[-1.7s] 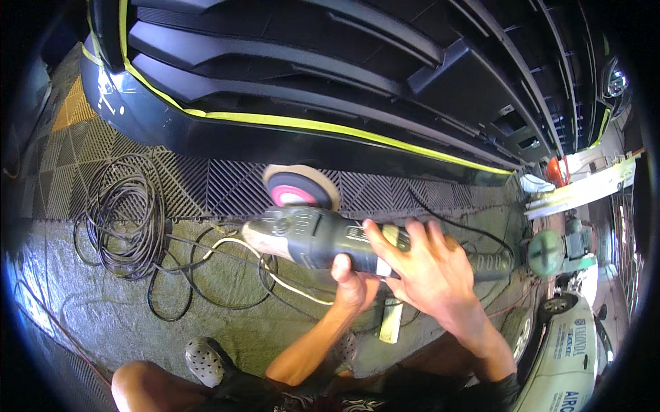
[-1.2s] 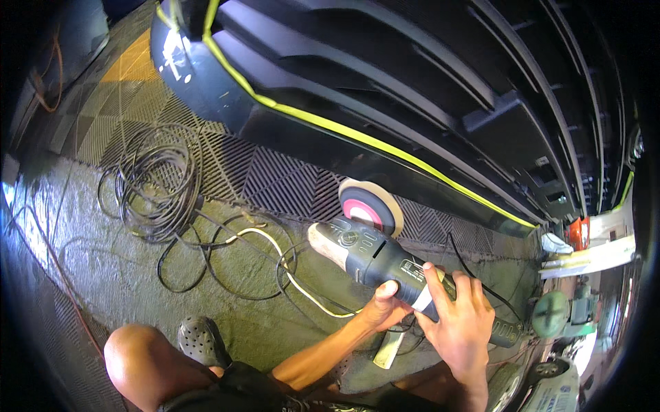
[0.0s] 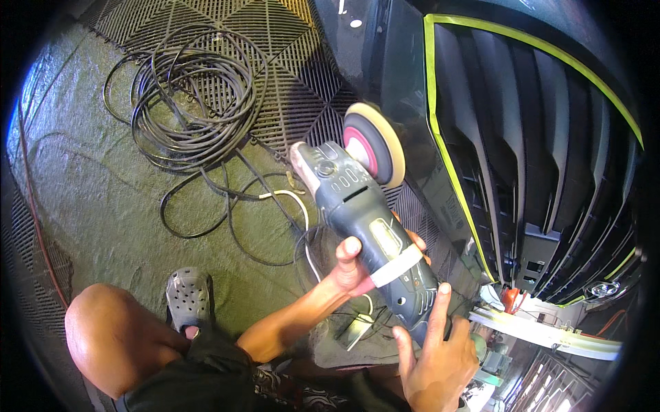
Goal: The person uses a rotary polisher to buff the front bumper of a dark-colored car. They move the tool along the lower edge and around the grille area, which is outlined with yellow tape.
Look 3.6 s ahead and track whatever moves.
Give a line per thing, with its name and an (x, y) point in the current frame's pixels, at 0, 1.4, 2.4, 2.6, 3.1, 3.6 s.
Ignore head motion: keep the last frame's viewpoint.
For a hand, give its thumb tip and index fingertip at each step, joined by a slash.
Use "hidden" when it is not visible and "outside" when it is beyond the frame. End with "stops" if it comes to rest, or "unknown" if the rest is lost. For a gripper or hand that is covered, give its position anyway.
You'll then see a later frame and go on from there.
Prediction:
rotary polisher with yellow pad: (371, 225) (378, 249) (438, 298) (440, 300) (425, 282) (438, 293)
left hand: (346, 243)/(404, 218) (332, 251)/(404, 238) (413, 302)/(446, 310) (415, 305)/(449, 312) (402, 300)/(446, 284) (421, 301)/(452, 300)
right hand: (396, 330)/(443, 284) (422, 359)/(443, 323) (468, 367)/(476, 348) (471, 374)/(481, 352) (465, 365)/(479, 345) (469, 366)/(487, 352)

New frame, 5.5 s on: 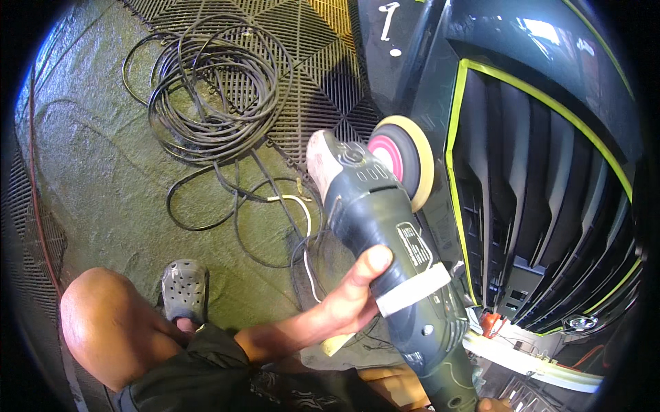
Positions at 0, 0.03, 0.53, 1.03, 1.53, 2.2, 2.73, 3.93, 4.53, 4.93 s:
rotary polisher with yellow pad: (387, 242) (388, 244) (422, 191) (359, 190) (350, 169) (343, 44) (342, 101) outside outside outside
left hand: (373, 249)/(413, 239) (376, 251)/(416, 243) (411, 162)/(458, 196) (379, 200)/(411, 181) (376, 215)/(362, 181) (372, 68)/(360, 54) (373, 134)/(366, 126) outside outside outside
right hand: (438, 411)/(476, 396) outside/(477, 401) (449, 393)/(484, 385) (458, 392)/(502, 353) (332, 245)/(357, 224) (316, 154)/(343, 139) (333, 213)/(380, 190) (318, 115)/(363, 93) (339, 42)/(352, 43) (345, 49)/(356, 49)

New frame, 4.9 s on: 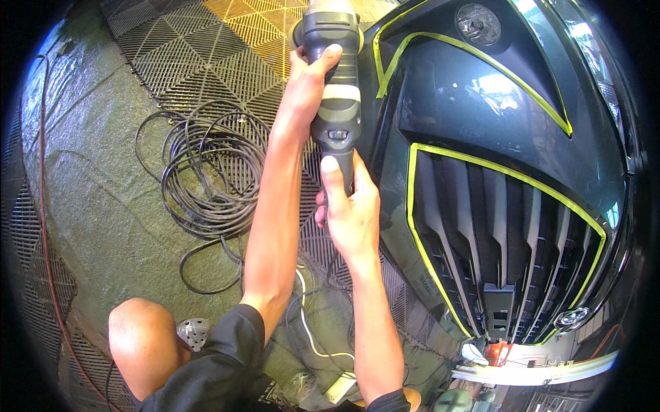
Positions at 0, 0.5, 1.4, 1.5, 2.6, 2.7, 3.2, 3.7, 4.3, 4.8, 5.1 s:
rotary polisher with yellow pad: (336, 70) (340, 133) (329, 117) (334, 137) (329, 214) (326, 227) (324, 154) (326, 240) (321, 223) (320, 210) (324, 242)
left hand: (334, 47)/(317, 47) (343, 126)/(317, 108) (330, 109)/(311, 96) (337, 132)/(317, 111) (334, 228)/(311, 193) (332, 241)/(308, 204) (332, 156)/(302, 123) (336, 255)/(302, 225) (336, 238)/(300, 204) (335, 221)/(297, 189) (338, 259)/(307, 229)
right hand: (326, 159)/(334, 150) (327, 236)/(347, 213) (318, 215)/(336, 196) (313, 231)/(332, 212) (311, 295)/(327, 280) (310, 304)/(323, 291) (301, 240)/(315, 227) (327, 302)/(337, 293) (321, 292)/(328, 284) (320, 279)/(328, 276) (326, 308)/(335, 302)

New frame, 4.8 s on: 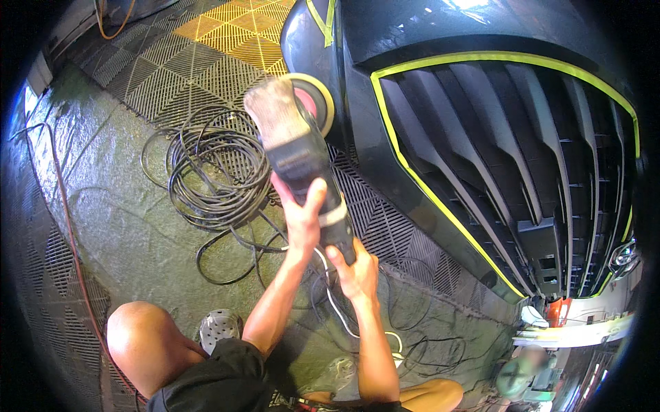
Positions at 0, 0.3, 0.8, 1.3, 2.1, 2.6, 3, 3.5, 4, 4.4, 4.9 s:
rotary polisher with yellow pad: (309, 175) (326, 209) (296, 126) (307, 172) (300, 135) (291, 139) (322, 206) (295, 149) (292, 136) (319, 200) (281, 150)
left hand: (320, 181)/(282, 160) (338, 222)/(304, 199) (306, 128)/(279, 113) (316, 175)/(288, 157) (315, 138)/(273, 116) (303, 140)/(270, 125) (335, 212)/(298, 192) (305, 157)/(278, 135) (292, 136)/(281, 122) (329, 207)/(303, 184) (284, 153)/(279, 139)
right hand: (324, 248)/(342, 246) (340, 280)/(357, 275) (307, 206)/(322, 210) (313, 251)/(329, 248) (304, 218)/(314, 219) (304, 223)/(317, 225) (338, 277)/(357, 271) (305, 230)/(326, 233) (307, 219)/(335, 230) (336, 274)/(358, 268) (297, 247)/(321, 217)

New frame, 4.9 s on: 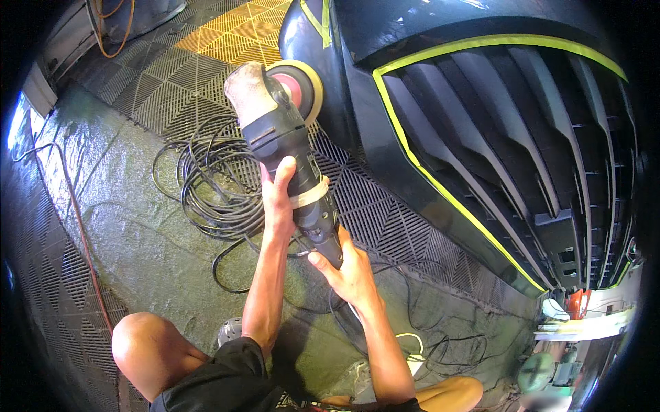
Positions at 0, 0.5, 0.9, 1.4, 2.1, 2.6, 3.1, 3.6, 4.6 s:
rotary polisher with yellow pad: (289, 157) (266, 118) (257, 96) (260, 57) (261, 78) (271, 96) (280, 74) (278, 70) (298, 112)
left hand: (291, 159)/(286, 145) (254, 112)/(278, 118) (250, 85)/(265, 90) (254, 39)/(273, 53) (250, 60)/(268, 69) (261, 78)/(273, 83) (277, 55)/(273, 60) (280, 55)/(269, 55) (304, 97)/(285, 87)
right hand: (311, 254)/(335, 221) (284, 216)/(314, 187) (276, 189)/(308, 166) (272, 148)/(301, 135) (285, 168)/(311, 152) (296, 190)/(319, 168) (298, 168)/(323, 153) (293, 167)/(317, 151) (319, 214)/(337, 188)

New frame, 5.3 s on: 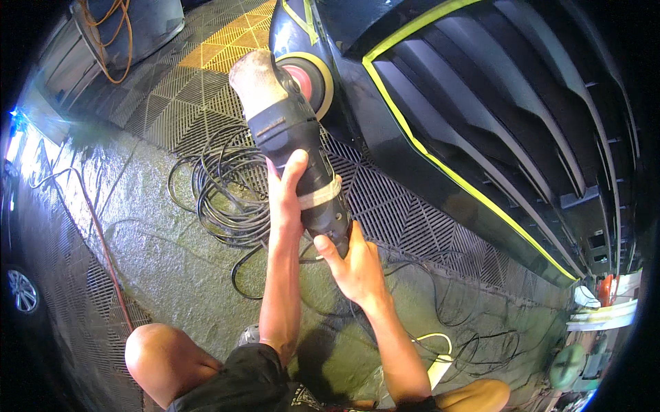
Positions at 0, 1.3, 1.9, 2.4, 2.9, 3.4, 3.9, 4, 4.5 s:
rotary polisher with yellow pad: (299, 154) (254, 87) (262, 103) (316, 180) (272, 113) (266, 108) (311, 185) (317, 195) (261, 125)
left hand: (300, 153)/(292, 139) (253, 76)/(256, 77) (252, 89)/(269, 96) (317, 181)/(307, 166) (265, 103)/(281, 107) (255, 98)/(276, 102) (312, 189)/(304, 174) (319, 199)/(309, 183) (253, 120)/(268, 119)
right hand: (315, 237)/(339, 226) (259, 161)/(282, 170) (277, 174)/(307, 182) (340, 263)/(361, 256) (287, 192)/(321, 198) (282, 183)/(315, 189) (334, 266)/(357, 254) (338, 275)/(361, 262) (277, 198)/(304, 198)

